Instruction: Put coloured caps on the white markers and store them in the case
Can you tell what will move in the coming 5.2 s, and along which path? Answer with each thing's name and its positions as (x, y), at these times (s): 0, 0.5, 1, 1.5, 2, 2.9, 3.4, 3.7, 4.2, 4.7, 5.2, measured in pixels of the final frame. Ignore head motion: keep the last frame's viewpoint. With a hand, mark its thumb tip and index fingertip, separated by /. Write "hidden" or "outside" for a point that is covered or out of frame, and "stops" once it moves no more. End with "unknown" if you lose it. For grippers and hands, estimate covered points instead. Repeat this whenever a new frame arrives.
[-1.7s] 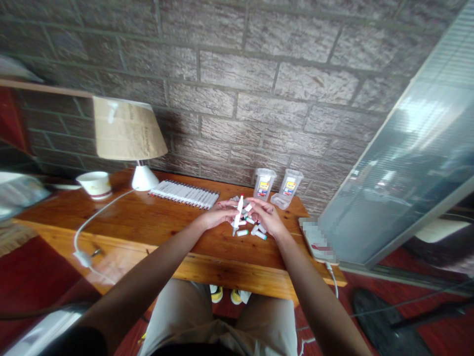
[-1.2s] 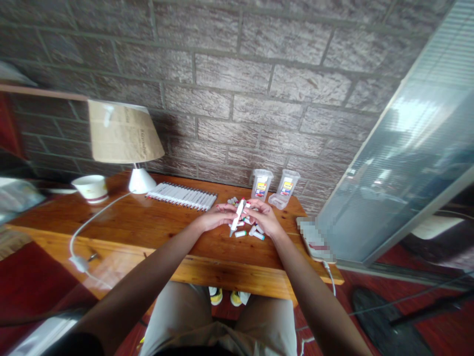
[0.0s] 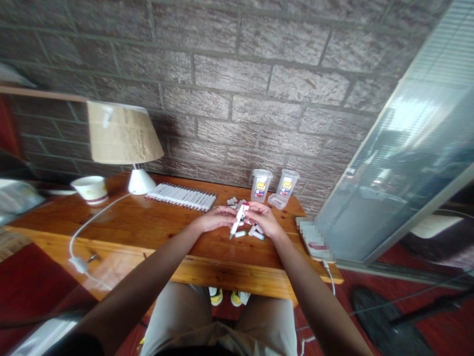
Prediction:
white marker: (237, 221) (236, 223) (236, 223) (236, 223) (246, 209) (254, 236) (254, 238) (254, 240) (252, 238) (253, 229) (253, 238)
white cap with red end: (245, 209) (246, 209) (245, 209) (245, 210) (261, 196) (273, 206) (273, 207) (274, 208) (271, 209) (269, 207) (267, 208)
left hand: (236, 222)/(239, 218) (236, 221)/(239, 217) (236, 222)/(239, 217) (236, 222)/(239, 220) (249, 213)/(249, 206) (254, 244)/(259, 231) (254, 244)/(258, 233) (255, 245)/(258, 234) (255, 246)/(264, 238) (259, 236)/(268, 248) (262, 233)/(274, 243)
right hand: (245, 214)/(244, 209) (245, 212)/(245, 209) (244, 215)/(245, 208) (244, 216)/(243, 209) (260, 201)/(258, 193) (268, 219)/(267, 206) (266, 222)/(266, 207) (266, 223)/(266, 209) (263, 224)/(264, 209) (263, 218)/(263, 206) (263, 219)/(260, 207)

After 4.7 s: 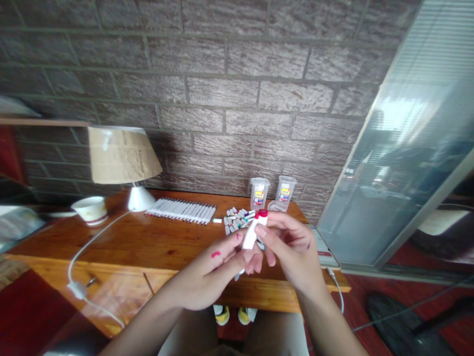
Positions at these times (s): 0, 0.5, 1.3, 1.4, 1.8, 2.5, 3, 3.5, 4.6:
white marker: (249, 242) (249, 251) (242, 229) (237, 205) (229, 212) (230, 220) (233, 224) stops
white cap with red end: (262, 219) (261, 220) (265, 198) (266, 188) (260, 198) (255, 201) (251, 204) (247, 207) (244, 211)
left hand: (255, 249)/(265, 261) (258, 246)/(271, 255) (248, 226)/(257, 224) (242, 211)/(243, 207) (233, 214)/(232, 210) (236, 210)/(239, 216) (240, 215)/(244, 224) (239, 215)/(243, 225) (242, 218)/(242, 225)
right hand: (257, 231)/(257, 219) (258, 231)/(254, 219) (262, 204)/(261, 198) (263, 191)/(263, 189) (258, 201)/(260, 201) (257, 203)/(259, 201) (254, 206)/(253, 199) (250, 208)/(249, 202) (241, 218)/(240, 207)

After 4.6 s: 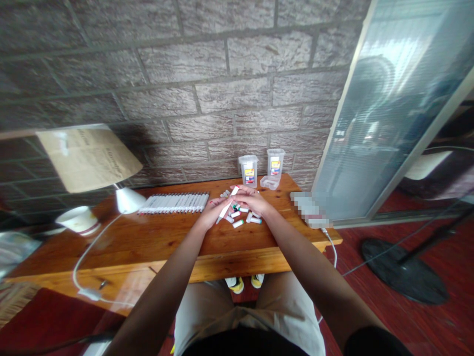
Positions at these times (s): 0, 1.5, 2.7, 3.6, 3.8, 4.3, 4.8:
white marker: (226, 207) (262, 192) (240, 202) (216, 192) stops
white cap with red end: (235, 191) (270, 183) (236, 187) (207, 183) stops
left hand: (233, 198)/(235, 205) (226, 193)/(228, 200) (235, 208)/(240, 204) (214, 190)/(214, 190) (214, 190)/(214, 191) (215, 191)/(214, 192) (218, 192)/(217, 193)
right hand: (233, 198)/(231, 188) (276, 173)/(268, 185) (236, 188)/(228, 189) (227, 216)/(226, 212) (232, 213)/(230, 208) (241, 201)/(241, 197) (248, 203)/(250, 204)

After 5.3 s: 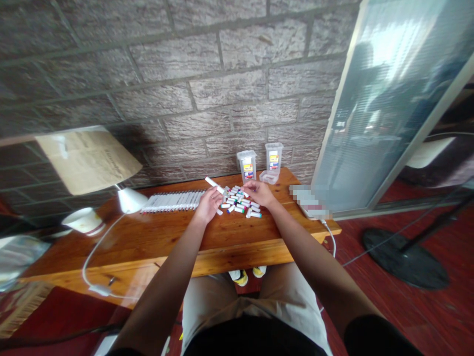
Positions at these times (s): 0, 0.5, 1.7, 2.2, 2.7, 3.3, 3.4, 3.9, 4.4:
white marker: (218, 188) (211, 185) (220, 189) (230, 190) (231, 193) (233, 193) (234, 189) (238, 185) (218, 189)
white cap with red end: (209, 180) (199, 181) (208, 185) (218, 188) hidden hidden hidden hidden (204, 189)
white cap with red end: (245, 188) (242, 192) (235, 194) (244, 191) (243, 196) (244, 197) (244, 194) (246, 190) (231, 188)
right hand: (241, 188)/(242, 190) (238, 195)/(237, 191) (234, 200)/(232, 194) (236, 195)/(234, 191) (233, 199)/(231, 197) (233, 196)/(238, 201) (235, 192)/(240, 198) (239, 190)/(238, 188) (229, 197)/(233, 196)

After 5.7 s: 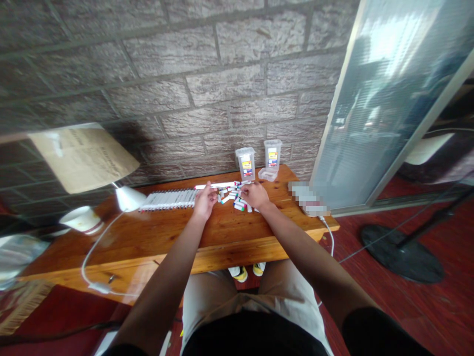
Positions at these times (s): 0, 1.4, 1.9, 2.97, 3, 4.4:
white marker: (216, 186) (229, 185) (227, 187) (224, 187) (224, 187) (245, 181)
white cap with red end: (199, 187) hidden (213, 182) (212, 179) (212, 179) (256, 170)
white cap with red end: (230, 184) (244, 184) (240, 193) (234, 194) stops
left hand: (213, 180)/(212, 188) (218, 186)/(215, 183) (212, 182)/(211, 181) (222, 187)/(223, 184) (223, 187)/(224, 184) (230, 197)/(231, 191)
right hand: (243, 192)/(241, 193) (240, 188)/(237, 181) (230, 194)/(233, 196) (228, 200)/(229, 196) (228, 200)/(229, 197) (246, 171)/(246, 182)

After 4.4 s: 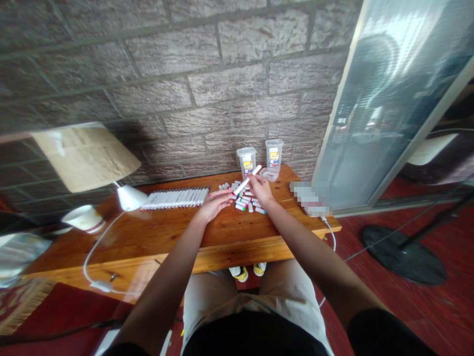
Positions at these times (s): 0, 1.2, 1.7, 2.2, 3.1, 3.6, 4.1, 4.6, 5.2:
white marker: (247, 181) (247, 185) (241, 184) (235, 184) (227, 190) (228, 186) (226, 185) (227, 186) (230, 188)
white cap with red end: (257, 170) (257, 176) (252, 179) (247, 181) (242, 191) (244, 187) (242, 187) stops
white cap with red end: (237, 192) (237, 193) (230, 190) (222, 187) (211, 190) (212, 185) (210, 184) (211, 183) (219, 187)
left hand: (232, 196)/(232, 191) (233, 198)/(235, 192) (233, 197)/(235, 191) (219, 184)/(218, 183) (219, 183)/(225, 186) (218, 183)/(220, 189) (215, 182)/(219, 181) (205, 178)/(219, 181) (218, 188)/(224, 183)

